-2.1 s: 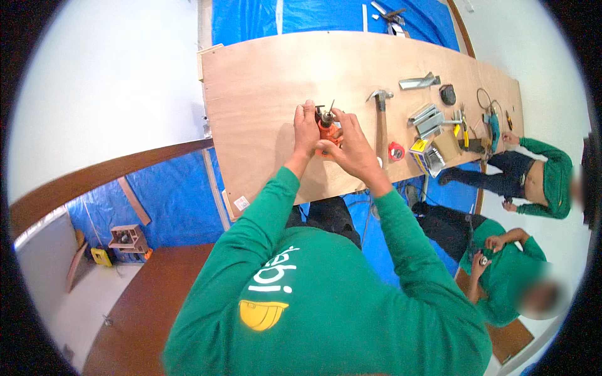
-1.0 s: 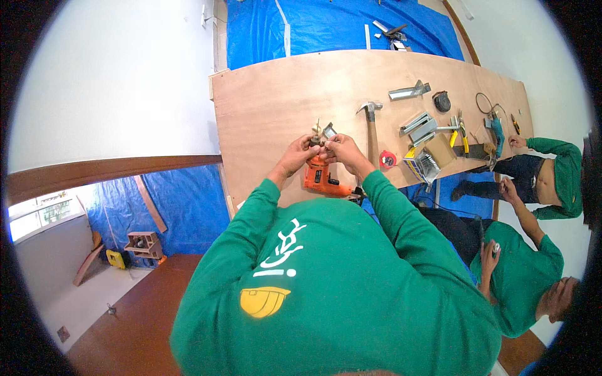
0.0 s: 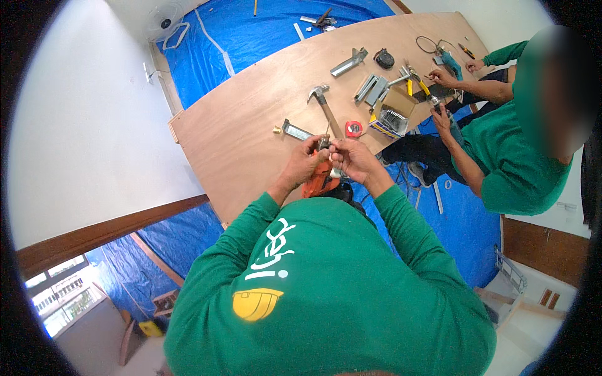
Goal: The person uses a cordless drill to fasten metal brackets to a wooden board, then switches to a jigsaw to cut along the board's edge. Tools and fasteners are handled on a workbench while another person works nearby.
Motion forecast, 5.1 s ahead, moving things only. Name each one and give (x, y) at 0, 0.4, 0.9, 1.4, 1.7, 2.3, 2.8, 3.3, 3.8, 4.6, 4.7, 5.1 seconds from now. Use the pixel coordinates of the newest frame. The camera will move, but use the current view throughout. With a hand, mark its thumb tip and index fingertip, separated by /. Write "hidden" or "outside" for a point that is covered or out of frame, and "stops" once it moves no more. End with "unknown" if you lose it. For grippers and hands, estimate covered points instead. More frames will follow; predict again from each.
orange power drill: (319, 179) (324, 179) (324, 181) (315, 181) (313, 183) (312, 189) (313, 183) (312, 177) stops
small metal chuck key: (331, 145) hidden hidden hidden hidden hidden hidden hidden (314, 138) (316, 140) (312, 144) hidden
left hand: (328, 151)/(327, 141) (323, 148)/(334, 158) (314, 145)/(323, 150) (303, 156)/(314, 158) (304, 155)/(311, 159) (295, 154)/(305, 160) (293, 147)/(306, 152) (297, 147)/(302, 148) (297, 150)/(300, 152) (300, 145)/(300, 150) (295, 140)/(305, 148) (284, 138)/(303, 148)
right hand: (336, 140)/(332, 144) (332, 149)/(331, 155) (323, 137)/(323, 145) (307, 138)/(307, 151) (311, 138)/(312, 150) (299, 141)/(303, 155) (297, 136)/(300, 150) (301, 143)/(303, 148) (311, 139)/(311, 146) (312, 143)/(312, 149) (312, 143)/(311, 151) (307, 143)/(309, 151)

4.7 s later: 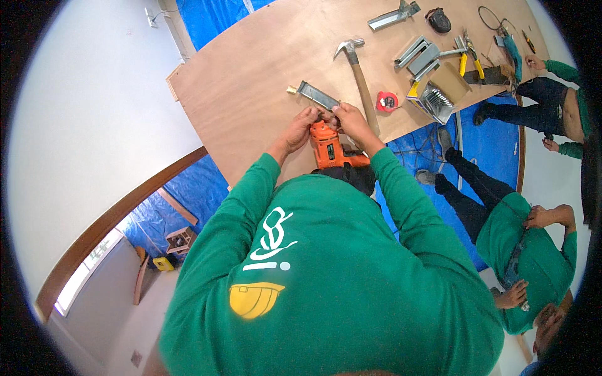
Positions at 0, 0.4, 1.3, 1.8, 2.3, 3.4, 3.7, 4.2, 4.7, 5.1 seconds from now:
claw hammer with wooden handle: (361, 83) (361, 83) (361, 83) (361, 83) (361, 83) (362, 81) (366, 79) (359, 101) (364, 111) (341, 108)
small metal chuck key: (334, 108) hidden hidden (318, 109) (316, 110) (307, 108) (306, 105) (310, 103) (314, 101) hidden
left hand: (314, 104)/(325, 113) (301, 98)/(323, 108) (312, 99)/(331, 109) (316, 112)/(324, 105) (321, 119)/(320, 112) (313, 107)/(318, 107) (314, 110)/(323, 101) (301, 99)/(307, 108) (334, 103)/(326, 104) (326, 106)/(316, 109)
right hand: (335, 107)/(332, 115) (328, 108)/(329, 116) (322, 113)/(328, 110) (319, 121)/(328, 117) (373, 100)/(382, 92) (351, 74)/(368, 64) (354, 70)/(367, 63) (351, 106)/(357, 100) (354, 116)/(358, 108) (340, 113)/(341, 103)

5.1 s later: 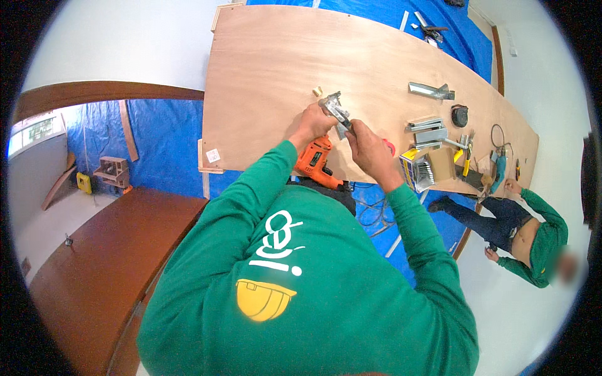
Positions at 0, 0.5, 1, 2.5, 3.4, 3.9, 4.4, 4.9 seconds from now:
claw hammer with wooden handle: (353, 132) (349, 131) (344, 129) (346, 113) (371, 123) stops
left hand: (336, 123)/(326, 120) (334, 121)/(325, 122) (329, 123)/(319, 122) (327, 128)/(316, 124) (299, 110)/(298, 121) (295, 115)/(300, 121) (299, 119)/(292, 132) (294, 125)/(283, 126)
right hand: (349, 135)/(354, 128) (346, 134)/(351, 129) (342, 131)/(349, 127) (340, 119)/(349, 118) (298, 119)/(300, 118) (303, 121)/(302, 123) (302, 120)/(304, 121) (305, 118)/(306, 120)

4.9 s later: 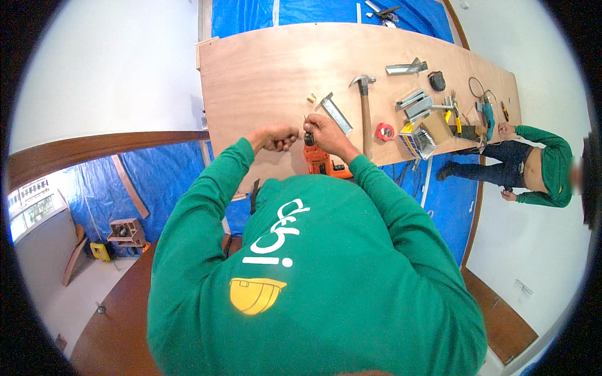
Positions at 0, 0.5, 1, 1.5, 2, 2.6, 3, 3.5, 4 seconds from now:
orange power drill: (318, 160) (323, 157) (323, 155) (321, 155) (323, 158) (295, 168) (284, 168) (292, 164) (299, 161)
small metal chuck key: (295, 137) (299, 124) (314, 119) (311, 122) (308, 125) (306, 128) (306, 120) (293, 125) hidden
left hand: (298, 135)/(289, 139) (295, 127)/(292, 126) (318, 123)/(321, 120) (317, 127)/(317, 121) (324, 134)/(327, 131) (299, 135)/(293, 141) (277, 118)/(286, 133) (285, 107)/(304, 131) (296, 110)/(311, 131)
right hand: (308, 125)/(309, 127) (319, 114)/(321, 117) (323, 113)/(321, 114) (314, 120)/(317, 123) (315, 121)/(318, 122) (310, 128)/(313, 120) (304, 122)/(306, 122) (297, 127)/(296, 129) (311, 130)/(309, 123)

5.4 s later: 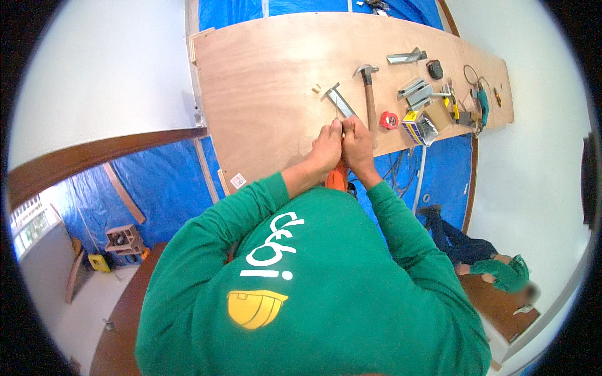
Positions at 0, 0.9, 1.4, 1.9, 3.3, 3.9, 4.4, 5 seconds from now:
orange power drill: (337, 175) (368, 175) (365, 171) (357, 170) (343, 155) (350, 153) (360, 152) (355, 143)
small metal chuck key: hidden (398, 174) (389, 145) hidden hidden (369, 119) (378, 123) (372, 109)
left hand: (332, 121)/(338, 130) (398, 175)/(388, 166) (384, 143)/(374, 143) (369, 128)/(360, 137) (345, 113)/(352, 118) (353, 114)/(362, 127) (360, 115)/(372, 124) (358, 110)/(363, 112)
right hand: (345, 118)/(344, 126) (396, 156)/(391, 173) (399, 119)/(391, 135) (378, 109)/(363, 119) (349, 107)/(352, 106) (380, 112)/(373, 134) (383, 127)/(387, 120) (375, 103)/(378, 118)

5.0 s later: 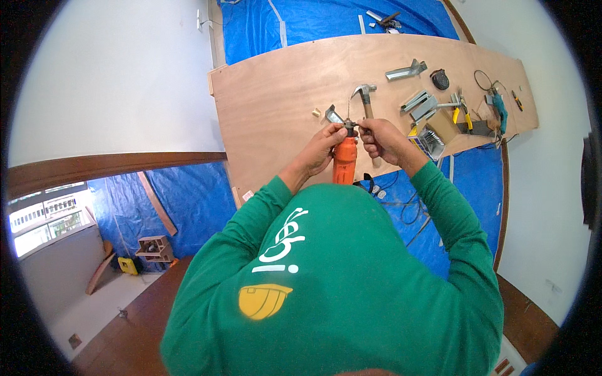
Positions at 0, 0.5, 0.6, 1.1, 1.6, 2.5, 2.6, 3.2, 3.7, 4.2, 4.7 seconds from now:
orange power drill: (345, 160) (343, 156) (346, 156) (341, 156) (332, 155) (345, 161) (346, 161) (347, 160) (343, 161) (348, 159) (347, 154)
small metal chuck key: (357, 125) (357, 123) (361, 123) (352, 119) (343, 114) (364, 125) (360, 128) (363, 125) (363, 124) (363, 123) (356, 133)
left hand: (343, 127)/(352, 129) (345, 125)/(358, 130) (349, 126)/(358, 132) (335, 121)/(351, 127) (318, 122)/(336, 126) (349, 131)/(347, 130) (349, 130)/(350, 132) (352, 127)/(354, 132) (353, 125)/(353, 123) (364, 134)/(365, 118) (361, 116)/(359, 114)
right hand: (359, 119)/(364, 133) (360, 107)/(361, 131) (362, 100)/(362, 125) (342, 106)/(344, 110) (346, 117)/(348, 130) (361, 124)/(359, 143) (362, 122)/(360, 143) (364, 104)/(364, 127) (358, 108)/(355, 126) (367, 123)/(365, 126) (360, 126)/(360, 121)

